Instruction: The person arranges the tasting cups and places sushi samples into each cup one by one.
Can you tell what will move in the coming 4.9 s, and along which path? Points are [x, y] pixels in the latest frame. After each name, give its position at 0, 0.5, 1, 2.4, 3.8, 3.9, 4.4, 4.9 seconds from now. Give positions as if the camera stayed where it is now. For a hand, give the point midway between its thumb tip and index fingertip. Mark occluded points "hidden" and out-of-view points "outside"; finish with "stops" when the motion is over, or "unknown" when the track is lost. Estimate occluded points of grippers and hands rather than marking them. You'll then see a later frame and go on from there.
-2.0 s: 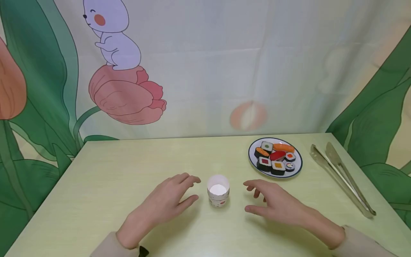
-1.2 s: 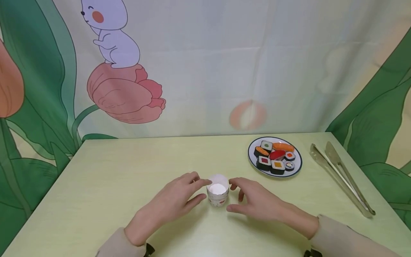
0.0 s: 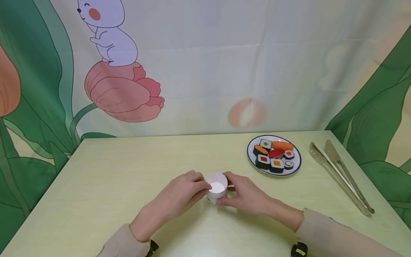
white patterned paper cup: [216, 185] [219, 186] [220, 187] [216, 173] [189, 163] [187, 162] [177, 161] [173, 163]
left hand: [203, 185] [204, 184] [206, 185] [202, 173] [181, 165] [178, 164] [170, 162] [167, 164]

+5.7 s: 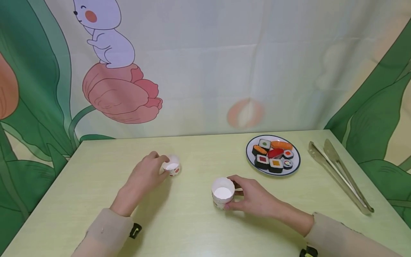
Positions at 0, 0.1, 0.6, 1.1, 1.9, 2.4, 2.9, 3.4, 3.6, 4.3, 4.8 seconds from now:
left hand: [168, 163] [169, 163] [178, 167] [191, 171] [212, 189] stops

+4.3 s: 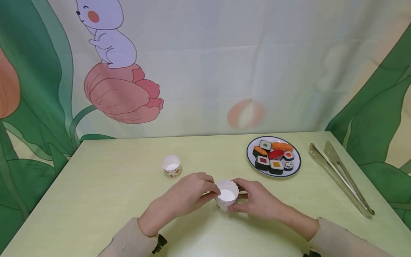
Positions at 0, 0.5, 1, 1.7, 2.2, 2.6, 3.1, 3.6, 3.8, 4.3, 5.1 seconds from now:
white patterned paper cup: [227, 193] [226, 192] [227, 192] [226, 192] [225, 191] [223, 187] [221, 177] [210, 164] [205, 162] [199, 161] [196, 162]
left hand: [212, 189] [211, 188] [211, 189] [210, 190] [210, 188] [209, 185] [207, 177] [197, 165] [194, 164] [189, 164] [187, 162]

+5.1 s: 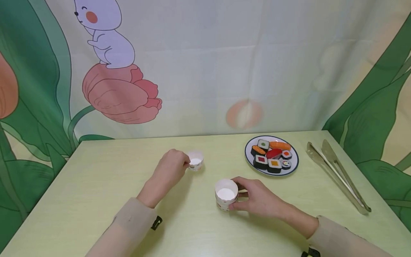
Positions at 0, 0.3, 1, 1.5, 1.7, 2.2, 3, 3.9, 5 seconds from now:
left hand: [186, 162] [186, 162] [187, 162] [190, 162] [194, 165] [206, 177] [213, 192] stops

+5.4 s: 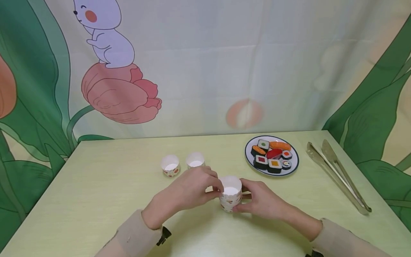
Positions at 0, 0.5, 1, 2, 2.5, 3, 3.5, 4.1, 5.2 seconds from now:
white patterned paper cup: [231, 189] [232, 182] [230, 172] [219, 164] [219, 162] stops
left hand: [215, 188] [216, 182] [214, 172] [207, 165] [207, 162] [204, 160] [205, 160] [211, 161] [218, 178]

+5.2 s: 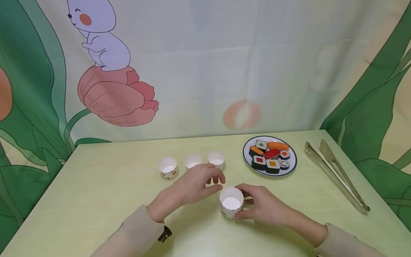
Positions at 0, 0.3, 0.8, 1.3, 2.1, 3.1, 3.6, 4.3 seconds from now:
white patterned paper cup: [231, 201] [232, 201] [233, 201] [234, 201] [234, 198] [233, 175] [233, 164] [235, 158]
left hand: [216, 180] [216, 185] [216, 194] [217, 196] [217, 192] [216, 173] [220, 164] [222, 159]

